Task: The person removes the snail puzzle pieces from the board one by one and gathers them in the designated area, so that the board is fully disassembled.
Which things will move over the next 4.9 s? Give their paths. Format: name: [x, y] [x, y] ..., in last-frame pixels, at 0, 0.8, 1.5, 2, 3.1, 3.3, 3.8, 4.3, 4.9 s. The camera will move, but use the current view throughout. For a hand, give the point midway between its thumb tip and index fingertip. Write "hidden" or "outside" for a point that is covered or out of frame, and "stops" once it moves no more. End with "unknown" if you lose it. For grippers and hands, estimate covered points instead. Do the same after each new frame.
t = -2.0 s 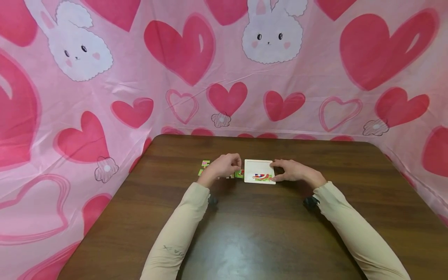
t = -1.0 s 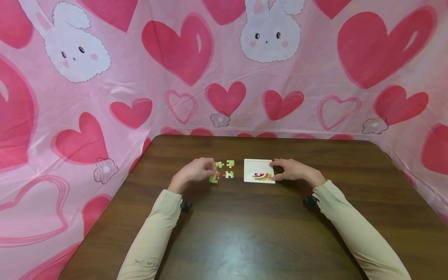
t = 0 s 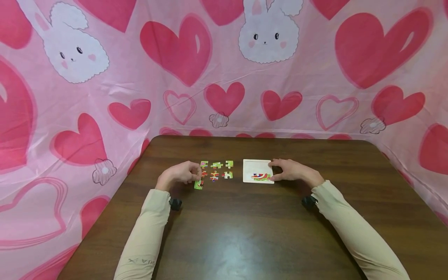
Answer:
left hand: [198, 180] [210, 173] [234, 166] [247, 169] [255, 177] [255, 178] [256, 177] [257, 176] [250, 176]

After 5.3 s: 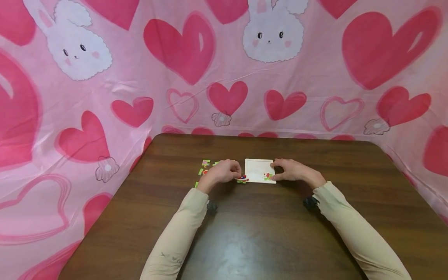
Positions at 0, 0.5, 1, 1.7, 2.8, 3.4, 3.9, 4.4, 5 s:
rainbow-striped snail shell puzzle piece: [242, 179] [230, 181] [220, 183] [212, 186] stops
left hand: [239, 177] [226, 178] [215, 181] [211, 180] [242, 166] [258, 169] [269, 173] stops

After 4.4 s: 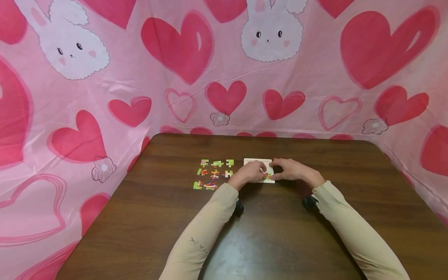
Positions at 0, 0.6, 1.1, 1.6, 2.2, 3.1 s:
green and red corner puzzle piece: [268, 177] [268, 176] [268, 175] [267, 174] [257, 172] [234, 176]
left hand: [267, 174] [268, 174] [268, 173] [268, 172] [259, 167] [236, 173]

